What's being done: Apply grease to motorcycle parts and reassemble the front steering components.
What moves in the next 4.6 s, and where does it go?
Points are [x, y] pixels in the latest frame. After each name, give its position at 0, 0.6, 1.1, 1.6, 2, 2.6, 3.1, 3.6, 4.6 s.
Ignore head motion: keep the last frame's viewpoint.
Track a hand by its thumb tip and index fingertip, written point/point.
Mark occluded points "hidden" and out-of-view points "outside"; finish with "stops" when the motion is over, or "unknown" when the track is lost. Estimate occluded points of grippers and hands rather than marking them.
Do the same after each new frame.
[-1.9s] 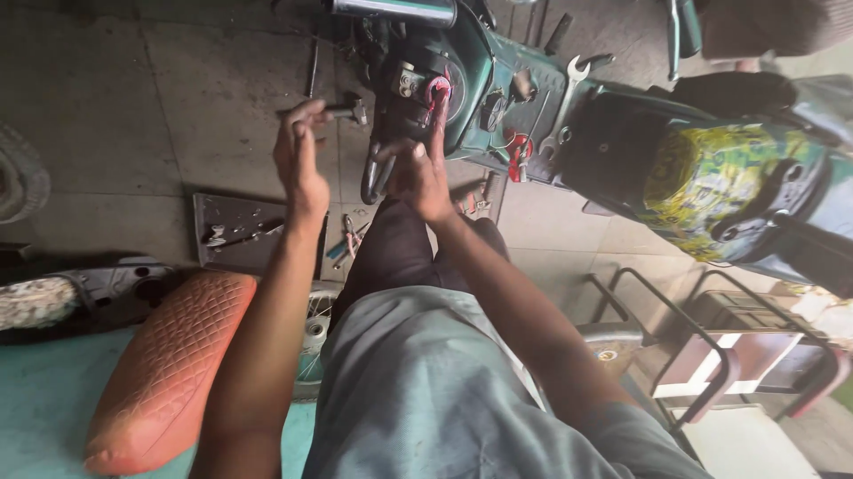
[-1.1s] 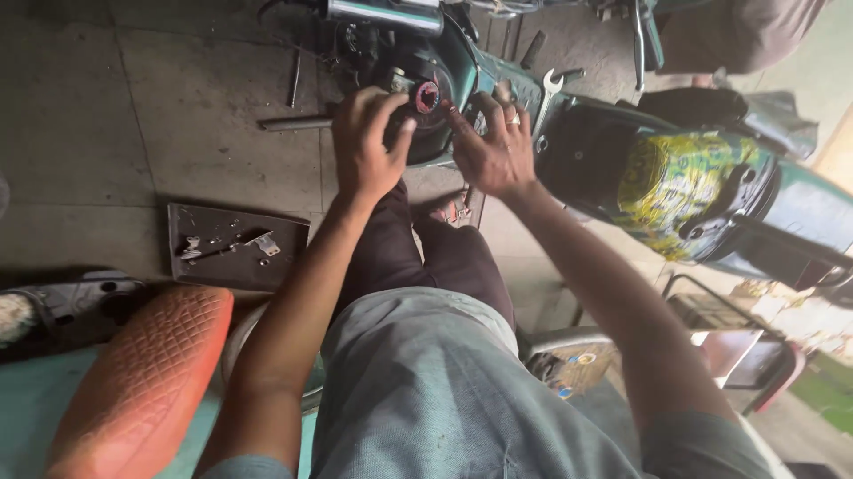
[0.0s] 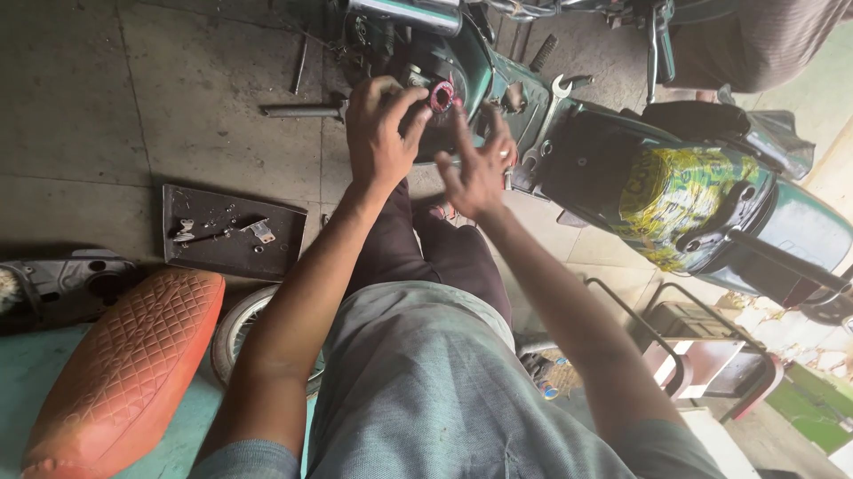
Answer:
left hand: [427, 112]/[420, 92] [432, 109]/[425, 93] [431, 109]/[426, 93] [433, 110]/[426, 94] [433, 109]/[428, 95] [364, 115]/[380, 85] [342, 140]/[349, 107] [348, 138]/[353, 109] [333, 151]/[335, 122]
right hand: [439, 159]/[454, 108] [454, 132]/[450, 92] [439, 145]/[442, 106] [414, 152]/[448, 107] [435, 141]/[466, 96] [416, 148]/[452, 100] [420, 142]/[444, 95] [445, 133]/[453, 88] [500, 81]/[452, 105]

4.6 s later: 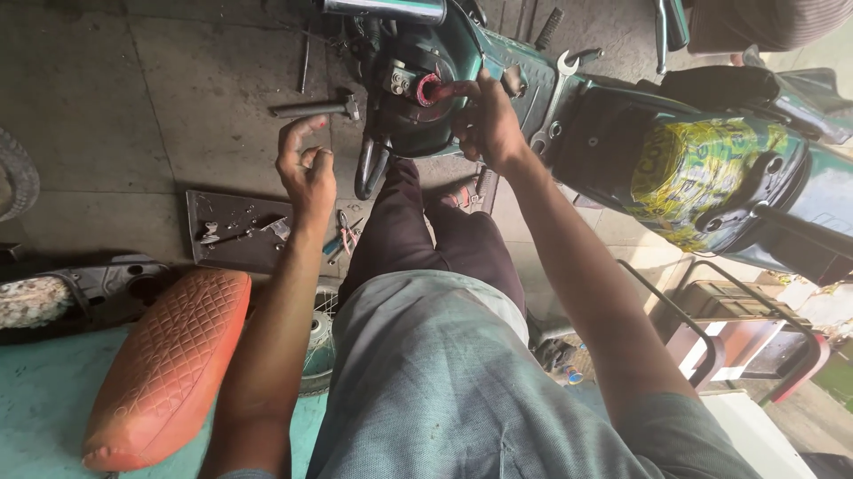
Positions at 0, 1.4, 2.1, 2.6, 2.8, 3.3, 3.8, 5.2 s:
cut grey plastic grease container: [806, 250] [806, 250] [806, 250] [806, 250] [806, 250] [793, 339] [766, 290] outside
left hand: [325, 153]/[324, 124] [351, 162]/[346, 132] [664, 246]/[661, 222] [739, 304]/[719, 284] [773, 301]/[755, 284] outside/[820, 330] outside outside
right hand: [488, 68]/[441, 97] [487, 205]/[510, 168] [666, 326]/[692, 328] [714, 338]/[735, 336] [846, 307]/outside [842, 396]/outside outside outside

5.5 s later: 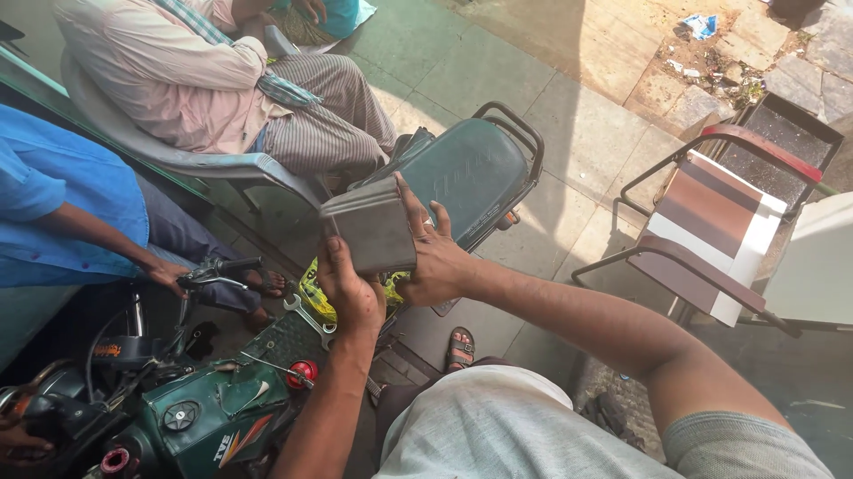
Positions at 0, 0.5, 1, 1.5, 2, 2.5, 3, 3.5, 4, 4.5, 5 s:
cut grey plastic grease container: [369, 230] [358, 237] [349, 240] [343, 249] [399, 249] [457, 174] [461, 180] stops
steering stem with black fork yoke: [377, 233] [377, 233] [377, 233] [377, 233] [377, 233] [377, 233] [384, 225] [372, 225] [373, 239] [395, 218] [403, 221]
left hand: [331, 239]/[341, 214] [321, 251]/[328, 220] [308, 258]/[322, 228] [297, 263]/[314, 236] [355, 263]/[350, 236] [305, 223]/[332, 237] [362, 176]/[378, 204] [268, 167]/[340, 198] [244, 195]/[327, 226] [243, 194]/[322, 208] [309, 232]/[367, 231]
right hand: [400, 287]/[363, 232] [400, 283]/[349, 245] [387, 290]/[338, 258] [391, 303]/[355, 263] [411, 265]/[443, 204] [450, 184]/[458, 130] [468, 189]/[465, 155] [440, 222]/[393, 197] [415, 259]/[398, 228] [454, 200]/[437, 163] [478, 175]/[425, 151]

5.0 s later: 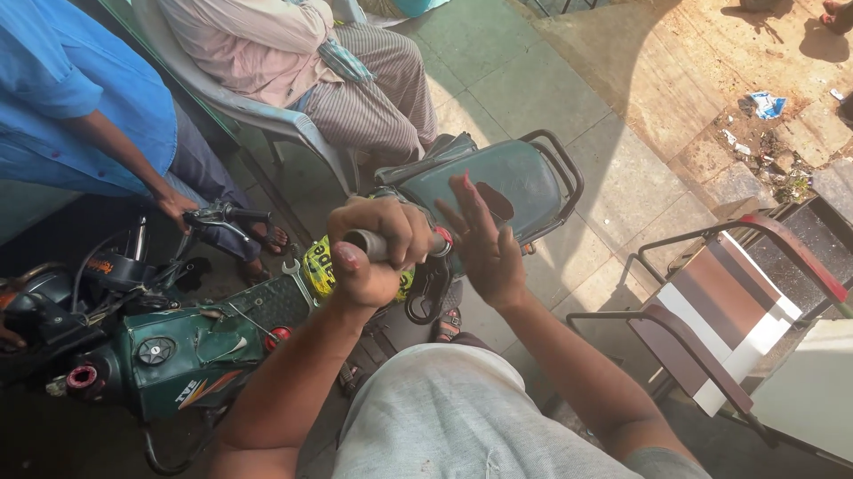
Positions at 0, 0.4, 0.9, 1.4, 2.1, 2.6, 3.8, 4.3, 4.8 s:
steering stem with black fork yoke: [426, 245] [407, 256] [389, 264] [393, 263] [383, 274] [372, 288] [331, 319] [342, 331] [344, 269]
left hand: [338, 259]/[393, 258] [294, 289]/[365, 280] [275, 305]/[355, 285] [267, 276]/[353, 264] [214, 281]/[315, 269] [178, 240]/[296, 262] [133, 348]/[291, 302] [207, 313]/[315, 292] [277, 174]/[302, 204]
right hand: [517, 225]/[470, 180] [492, 254]/[435, 221] [438, 311]/[423, 245] [433, 316]/[426, 243] [502, 294]/[459, 248] [499, 305]/[448, 272] [478, 281]/[441, 247] [424, 286]/[377, 238] [415, 262]/[374, 211]

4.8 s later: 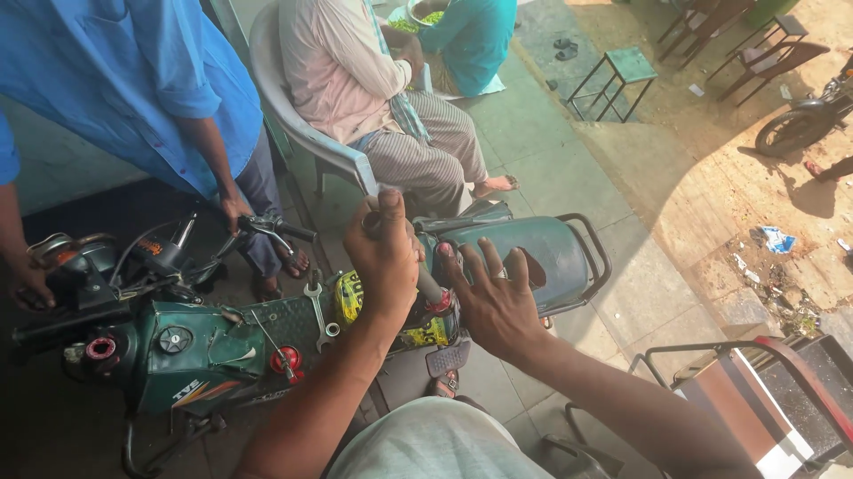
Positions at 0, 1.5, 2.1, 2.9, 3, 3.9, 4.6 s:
cut grey plastic grease container: [529, 270] [520, 265] [540, 279] [514, 285] [518, 287] [517, 265] [511, 263]
left hand: [391, 193]/[398, 223] [456, 253]/[449, 268] [449, 254]/[449, 262] [494, 239]/[524, 258] [497, 245]/[523, 260] [494, 245]/[507, 232] [484, 249]/[502, 234]
right hand: [467, 300]/[446, 245] [514, 277]/[549, 234] [544, 296]/[564, 236] [545, 353]/[551, 292] [525, 353]/[533, 294] [517, 320]/[519, 257] [510, 318]/[506, 260]

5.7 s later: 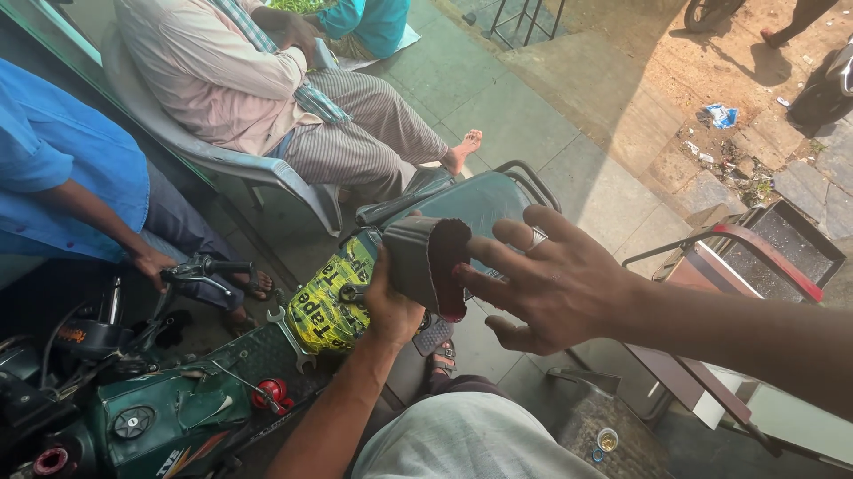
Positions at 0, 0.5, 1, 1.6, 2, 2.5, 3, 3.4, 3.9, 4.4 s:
cut grey plastic grease container: [426, 263] [418, 313] [428, 325] [434, 317] [427, 308] [432, 282] [439, 277] [438, 275] [429, 278] [436, 269]
left hand: [379, 243]/[418, 218] [372, 251]/[422, 231] [390, 277]/[430, 269] [398, 284]/[436, 307] [391, 263]/[435, 267] [401, 256]/[448, 250] [402, 254]/[445, 250] [409, 245]/[447, 239] [399, 249]/[433, 246] [399, 243]/[433, 238]
right hand: [494, 325]/[461, 272] [482, 287]/[442, 288] [453, 228]/[412, 292] [472, 255]/[460, 249] [457, 241]/[435, 258] [485, 316]/[451, 257] [507, 295]/[461, 264] [478, 279]/[469, 265] [472, 292]/[456, 291] [505, 304]/[493, 242]

